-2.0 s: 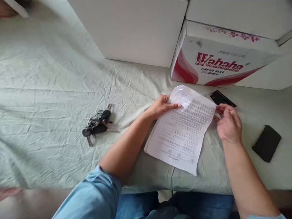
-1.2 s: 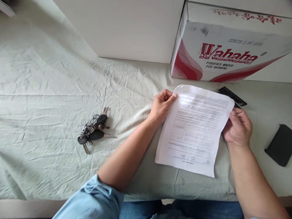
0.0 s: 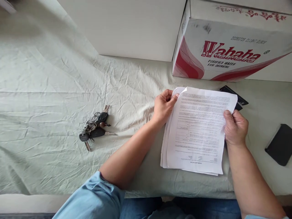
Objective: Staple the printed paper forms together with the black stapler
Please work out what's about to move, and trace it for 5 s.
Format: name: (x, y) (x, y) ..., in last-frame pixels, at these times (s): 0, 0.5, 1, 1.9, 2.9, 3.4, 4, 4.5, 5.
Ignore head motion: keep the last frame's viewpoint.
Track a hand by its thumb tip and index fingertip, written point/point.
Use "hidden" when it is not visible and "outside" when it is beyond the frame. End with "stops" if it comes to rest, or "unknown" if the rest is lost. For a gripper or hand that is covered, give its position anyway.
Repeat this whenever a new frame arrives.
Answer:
stack of printed paper forms: (199, 131) (196, 131) (195, 133) (194, 134) (225, 120) (239, 101) (233, 102) (232, 116) (209, 129)
left hand: (186, 91)/(176, 99) (180, 89)/(178, 100) (183, 88)/(176, 101) (182, 87)/(171, 103) (189, 106)/(182, 81) (186, 100)/(184, 96) (188, 106)/(181, 104) (185, 99)/(177, 103) (181, 102)/(179, 105)
right hand: (224, 110)/(221, 115) (224, 110)/(229, 124) (220, 111)/(228, 126) (224, 110)/(218, 109) unknown

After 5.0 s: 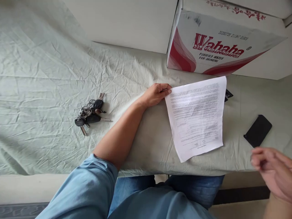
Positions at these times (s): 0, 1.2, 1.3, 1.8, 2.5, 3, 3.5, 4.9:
stack of printed paper forms: (197, 117) (180, 139) (179, 140) (179, 136) (181, 133) (181, 135) (181, 137) (196, 119)
black stapler: (228, 95) (228, 95) (216, 90) (200, 79) (181, 84) (179, 85) (177, 96) (184, 76)
left hand: (173, 92)/(171, 96) (174, 98)/(173, 99) (174, 98)/(174, 99) (171, 96)/(175, 93) (168, 96)/(170, 94) (168, 95)/(169, 97) (171, 96)/(170, 99) (177, 99)/(166, 105)
right hand: (253, 152)/(244, 151) (225, 89)/(229, 83) (216, 88)/(220, 82) (204, 69)/(208, 70) (183, 72)/(187, 78) (179, 77)/(180, 77) (175, 78)/(178, 70) (208, 108)/(207, 106)

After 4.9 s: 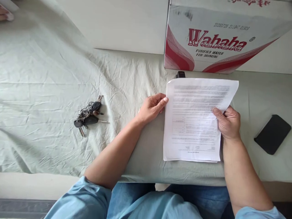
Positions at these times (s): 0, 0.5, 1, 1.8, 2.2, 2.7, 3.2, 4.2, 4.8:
stack of printed paper forms: (196, 119) (194, 116) (202, 113) (194, 116) (188, 118) (187, 111) (182, 74) (210, 107) (192, 126)
right hand: (210, 107)/(209, 106) (213, 105)/(217, 104) (225, 103)/(226, 102) (218, 103)/(218, 107) (214, 105)/(216, 110) (216, 109)/(219, 100) (202, 112)/(205, 107) (215, 115)/(223, 107) (273, 114)/(238, 100)

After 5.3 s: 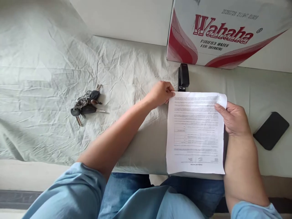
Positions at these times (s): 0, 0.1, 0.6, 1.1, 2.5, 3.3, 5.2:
stack of printed paper forms: (196, 132) (197, 132) (198, 124) (197, 124) (199, 121) (198, 123) (199, 115)
left hand: (172, 95)/(174, 96) (171, 93)/(173, 93) (173, 86)/(176, 84) (175, 88)/(187, 82) (176, 87)/(165, 95) (179, 91)/(167, 97) (166, 83)/(164, 92)
right hand: (211, 105)/(212, 105) (211, 103)/(213, 102) (216, 99)/(223, 92) (215, 100)/(221, 93) (218, 100)/(222, 101) (225, 101)/(227, 100) (223, 99)/(225, 103)

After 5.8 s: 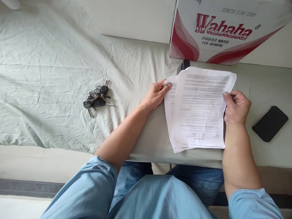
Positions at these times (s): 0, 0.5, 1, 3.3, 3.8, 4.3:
stack of printed paper forms: (200, 109) (197, 113) (203, 109) (209, 101) (212, 69) (213, 78)
left hand: (174, 82)/(171, 91) (176, 85)/(174, 92) (171, 79)/(172, 88) (168, 95)/(167, 89) (170, 98)/(165, 90) (169, 87)/(164, 87)
right hand: (222, 92)/(225, 94) (217, 94)/(219, 95) (228, 94)/(230, 96) (229, 97)/(227, 92) (221, 101)/(240, 83) (218, 108)/(231, 96)

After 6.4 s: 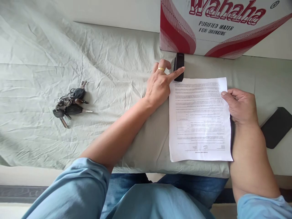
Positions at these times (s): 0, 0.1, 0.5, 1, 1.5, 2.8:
stack of printed paper forms: hidden (200, 118) (199, 119) (200, 116) (199, 117) (196, 96)
left hand: (174, 74)/(181, 68) (175, 78)/(181, 70) (173, 74)/(177, 65) (178, 69)/(171, 79) (180, 80)/(162, 84) (168, 62)/(160, 73)

